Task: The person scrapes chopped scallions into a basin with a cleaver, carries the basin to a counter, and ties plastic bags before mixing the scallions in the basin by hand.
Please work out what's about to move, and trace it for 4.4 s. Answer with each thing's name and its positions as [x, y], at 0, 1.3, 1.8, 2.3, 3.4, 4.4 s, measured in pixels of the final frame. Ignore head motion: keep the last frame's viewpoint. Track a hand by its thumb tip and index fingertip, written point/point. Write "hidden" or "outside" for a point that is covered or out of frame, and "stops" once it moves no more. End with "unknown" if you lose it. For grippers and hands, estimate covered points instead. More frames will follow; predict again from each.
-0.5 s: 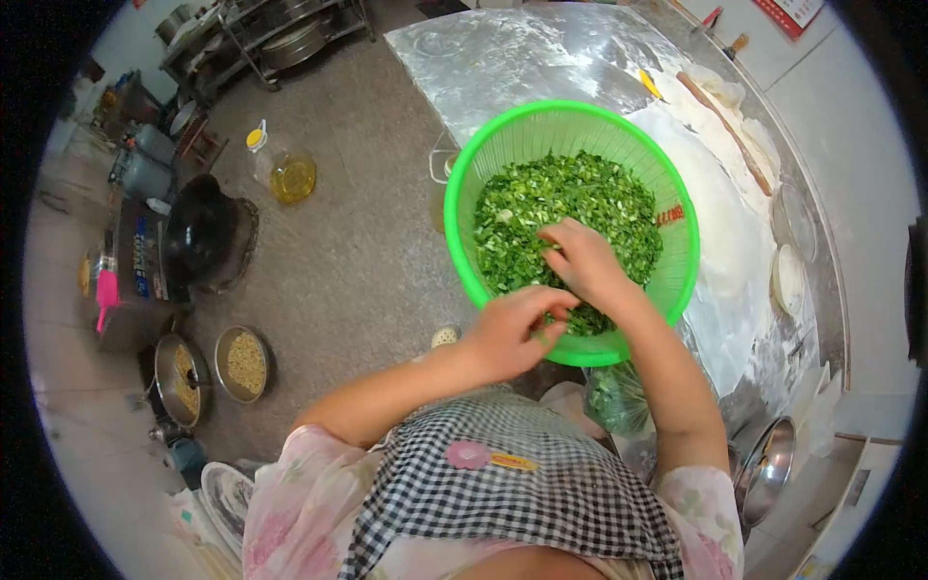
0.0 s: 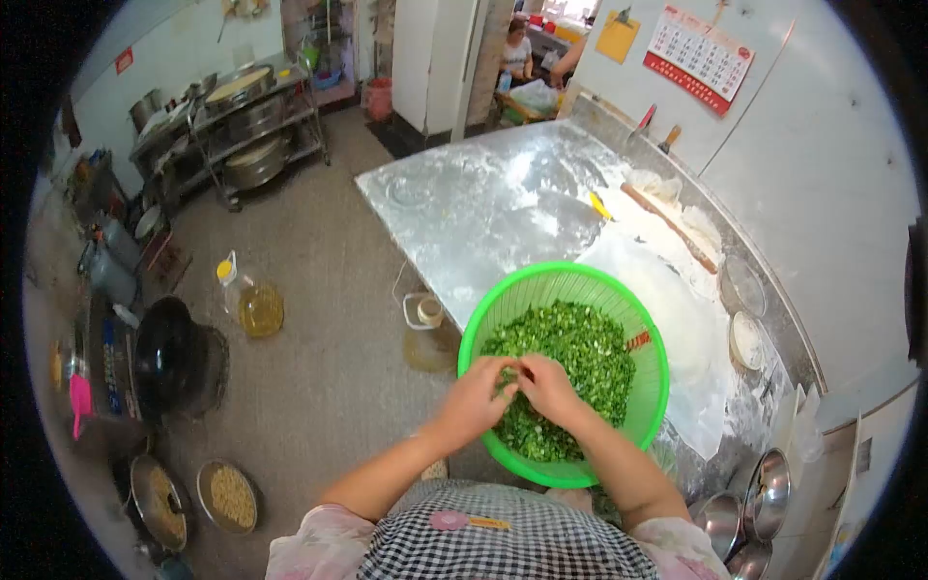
small scallion piece: [513, 371] [551, 422] [551, 417] [566, 426] [569, 418] hidden
left hand: [515, 390]/[511, 365] [555, 423]/[553, 412] [558, 416]/[550, 407] [572, 421]/[567, 411] [572, 423]/[568, 412] [542, 406]/[555, 391]
right hand: [519, 376]/[521, 370] [554, 416]/[552, 414] [558, 414]/[555, 414] [568, 416]/[568, 414] [574, 421]/[572, 419] [602, 418]/[601, 392]

